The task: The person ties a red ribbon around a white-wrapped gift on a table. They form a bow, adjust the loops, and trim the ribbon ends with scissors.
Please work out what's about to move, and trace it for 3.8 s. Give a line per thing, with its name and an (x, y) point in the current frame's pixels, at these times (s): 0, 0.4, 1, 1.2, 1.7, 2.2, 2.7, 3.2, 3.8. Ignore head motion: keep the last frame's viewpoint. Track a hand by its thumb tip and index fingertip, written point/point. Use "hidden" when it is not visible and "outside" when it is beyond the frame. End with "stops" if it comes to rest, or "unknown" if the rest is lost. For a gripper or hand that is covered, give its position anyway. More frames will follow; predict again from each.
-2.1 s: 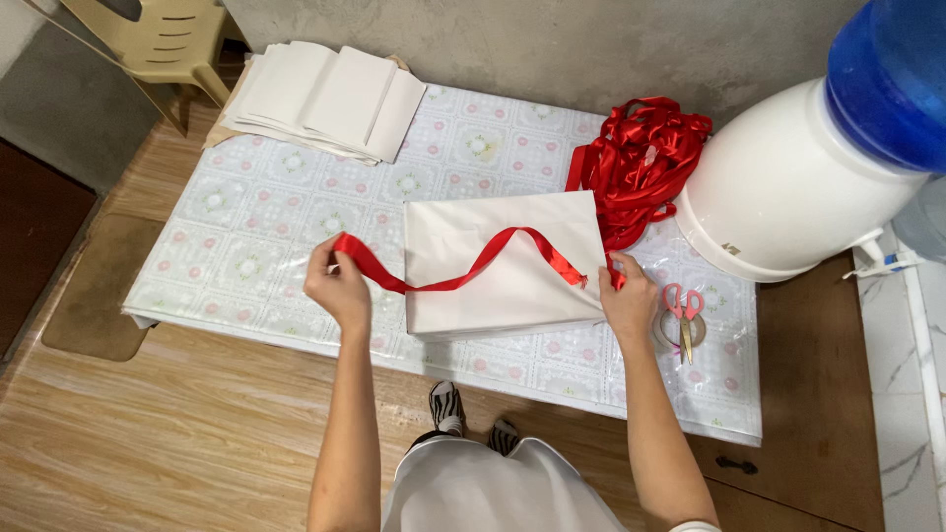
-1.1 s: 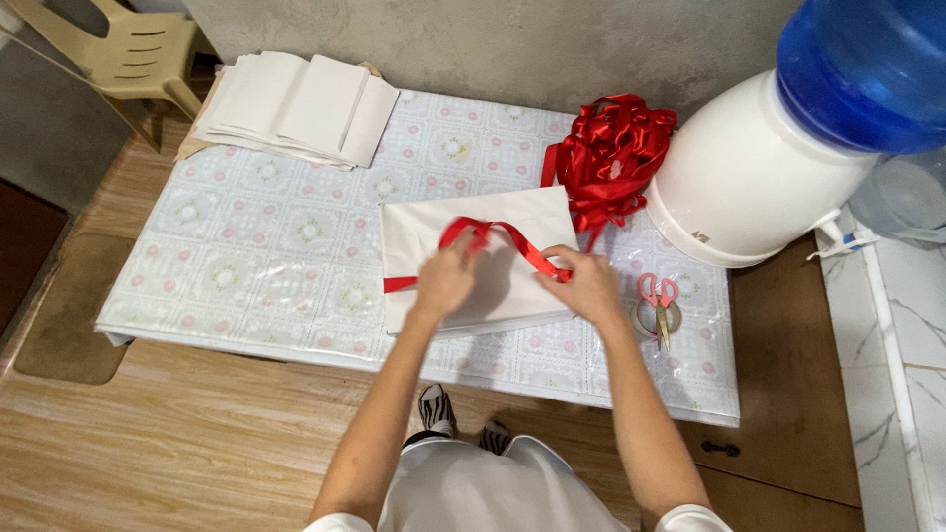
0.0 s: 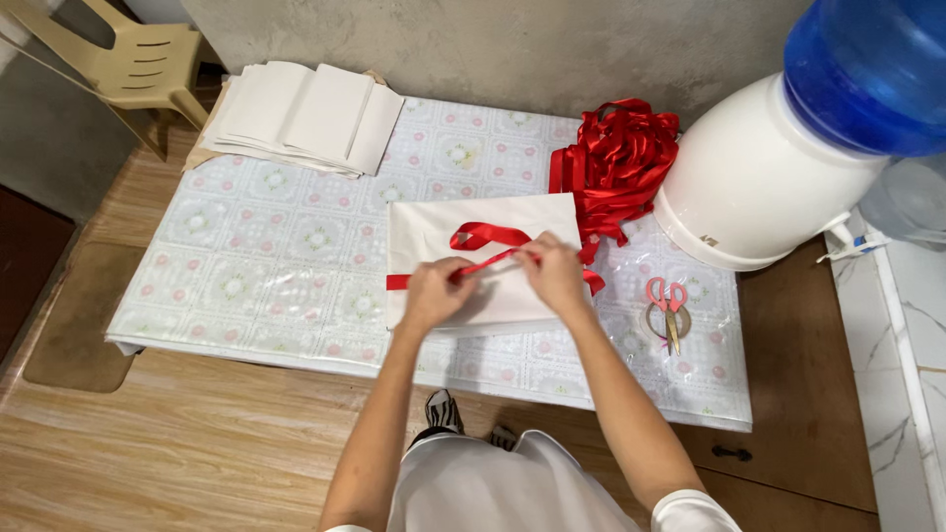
red satin ribbon: (500, 254) (486, 255) (496, 227) (508, 233) (521, 237) (519, 265) (521, 252) (533, 240) (535, 242)
left hand: (469, 277)/(474, 271) (385, 259)/(388, 249) (440, 230)/(440, 228) (490, 269)/(482, 266) (499, 252)/(518, 240) (517, 278)/(516, 273) (506, 265)/(506, 260) (514, 249)/(512, 241) (530, 249)/(526, 231)
right hand: (514, 255)/(515, 251) (504, 256)/(515, 255) (508, 268)/(515, 261) (537, 235)/(549, 238) (527, 271)/(531, 263) (554, 243)/(556, 228) (585, 200)/(592, 206) (592, 253)/(592, 225) (547, 241)/(544, 228)

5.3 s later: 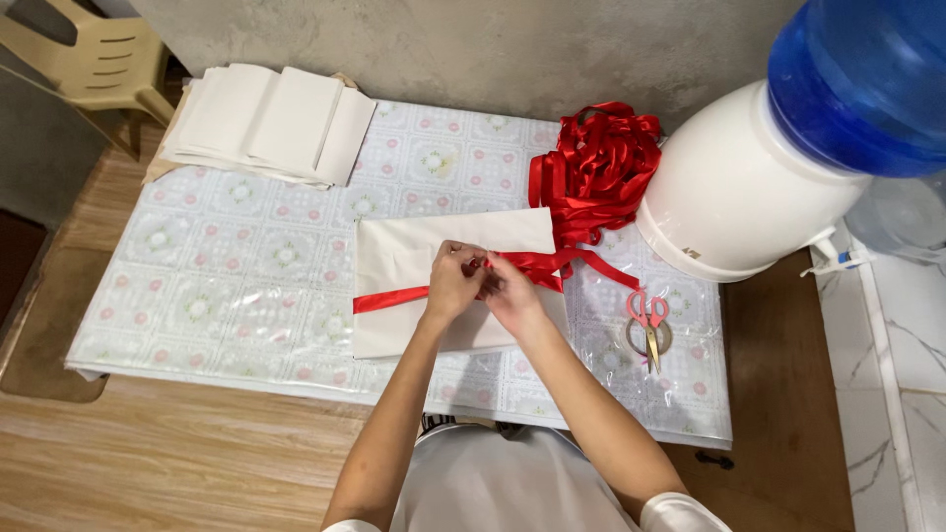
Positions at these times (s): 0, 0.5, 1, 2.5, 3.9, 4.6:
red satin ribbon: (503, 262) (484, 272) (481, 275) (457, 292) (463, 277) (469, 270)
left hand: (482, 266)/(485, 253) (465, 262)/(467, 257) (426, 266)/(418, 264) (413, 255)/(414, 252) (443, 274)/(437, 270) (437, 276)/(435, 269)
right hand: (495, 258)/(483, 260) (506, 271)/(490, 274) (500, 274)/(502, 286) (456, 304)/(460, 303) (480, 269)/(482, 266) (495, 260)/(499, 263)

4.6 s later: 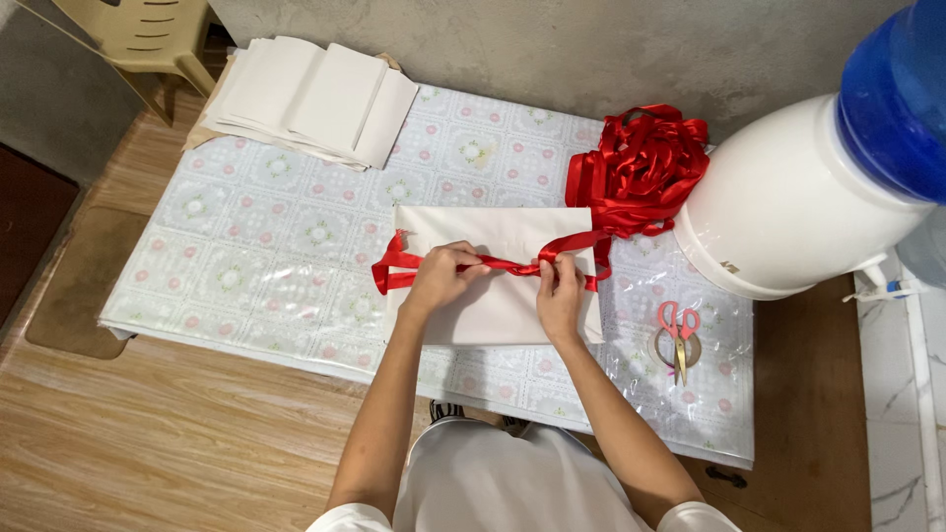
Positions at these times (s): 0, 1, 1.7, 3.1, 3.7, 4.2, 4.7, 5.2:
red satin ribbon: (517, 267) (489, 254) (503, 257) (494, 278) (500, 268) (509, 276) (504, 276) (499, 266)
left hand: (484, 271)/(482, 263) (479, 265)/(475, 260) (454, 228)/(452, 230) (483, 266)/(476, 229) (500, 276)/(497, 269) (495, 275)/(494, 266) (485, 284)/(490, 262) (480, 273)/(482, 264)
right hand: (544, 260)/(548, 263) (502, 268)/(507, 260) (509, 272)/(510, 263) (504, 286)/(504, 278) (518, 289)/(517, 272) (554, 284)/(556, 281) (541, 282)/(543, 274) (543, 279)/(543, 271)

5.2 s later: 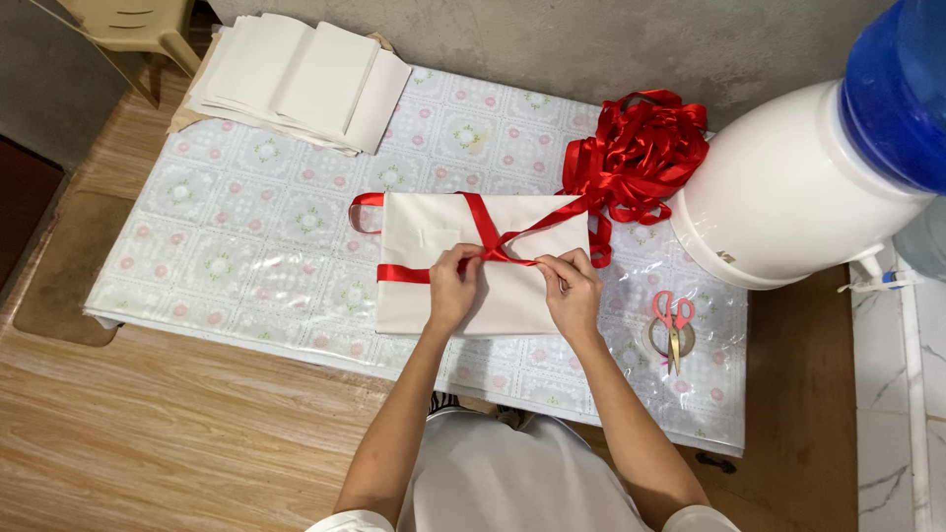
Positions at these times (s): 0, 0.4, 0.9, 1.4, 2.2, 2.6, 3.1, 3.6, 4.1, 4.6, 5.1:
red satin ribbon: (495, 251) (493, 244) (499, 255) (482, 251) (502, 247) (504, 252) (507, 249) (509, 245) (496, 248) (543, 256) (525, 226)
left hand: (475, 258)/(478, 249) (451, 248)/(456, 239) (435, 253)/(444, 253) (456, 248)/(449, 273) (500, 251)/(491, 249) (503, 256)/(498, 252) (495, 253)/(494, 247) (500, 256)/(498, 251) (475, 243)/(470, 227) (502, 260)/(500, 240) (516, 254)/(509, 249)
right hand: (539, 265)/(539, 257) (546, 263)/(546, 256) (539, 277)/(540, 274) (490, 260)/(498, 253) (575, 270)/(580, 265) (566, 253)/(568, 247) (524, 270)/(523, 263) (516, 237)/(513, 241) (547, 209)/(545, 221) (568, 223)/(569, 232) (519, 226)/(511, 234)

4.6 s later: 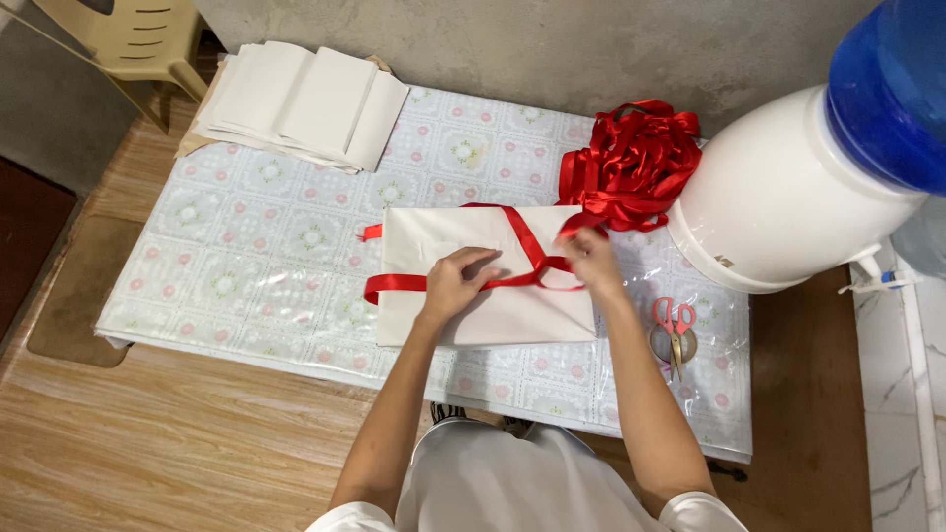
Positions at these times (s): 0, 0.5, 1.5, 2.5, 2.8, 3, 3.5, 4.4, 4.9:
red satin ribbon: (538, 266) (519, 237) (521, 271) (507, 262) (500, 258) (495, 261) (500, 255) (495, 276) (505, 276)
left hand: (497, 271)/(494, 252) (511, 265)/(505, 260) (487, 259)/(497, 253) (485, 252)/(490, 241) (489, 257)/(489, 244) (487, 251)/(486, 244) (470, 234)/(473, 227) (459, 219)/(466, 217) (502, 279)/(488, 230)
right hand: (561, 233)/(563, 241) (513, 237)/(505, 245) (565, 264)/(569, 257) (513, 289)/(516, 277) (506, 248)/(514, 258) (501, 234)/(508, 239) (567, 236)/(557, 244) (495, 338)/(495, 341) (514, 344)/(513, 343)

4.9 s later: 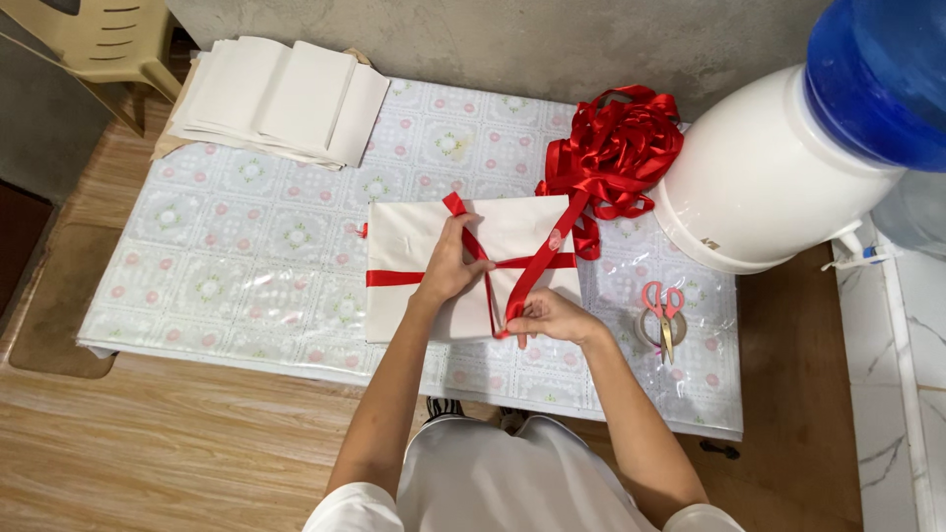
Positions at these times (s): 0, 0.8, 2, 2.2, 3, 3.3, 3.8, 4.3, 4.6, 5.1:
red satin ribbon: (495, 265) (490, 261) (499, 261) (509, 260) (560, 256) (549, 255) (554, 256) (553, 256) (545, 248) (584, 255)
left hand: (492, 267)/(475, 219) (475, 259)/(471, 248) (495, 273)/(474, 238) (485, 249)/(440, 221) (565, 279)/(555, 274) (559, 267)/(556, 264) (553, 281)/(559, 273) (539, 304)/(543, 301) (584, 255)/(586, 259) (578, 269)/(579, 259)
right hand: (508, 331)/(507, 331) (542, 265)/(536, 270) (562, 268)/(563, 275) (571, 272)/(574, 263) (590, 257)/(596, 248) (560, 269)/(566, 257) (581, 279)/(581, 266) (606, 265)/(612, 261) (593, 278)/(601, 277) (615, 235)/(607, 227)

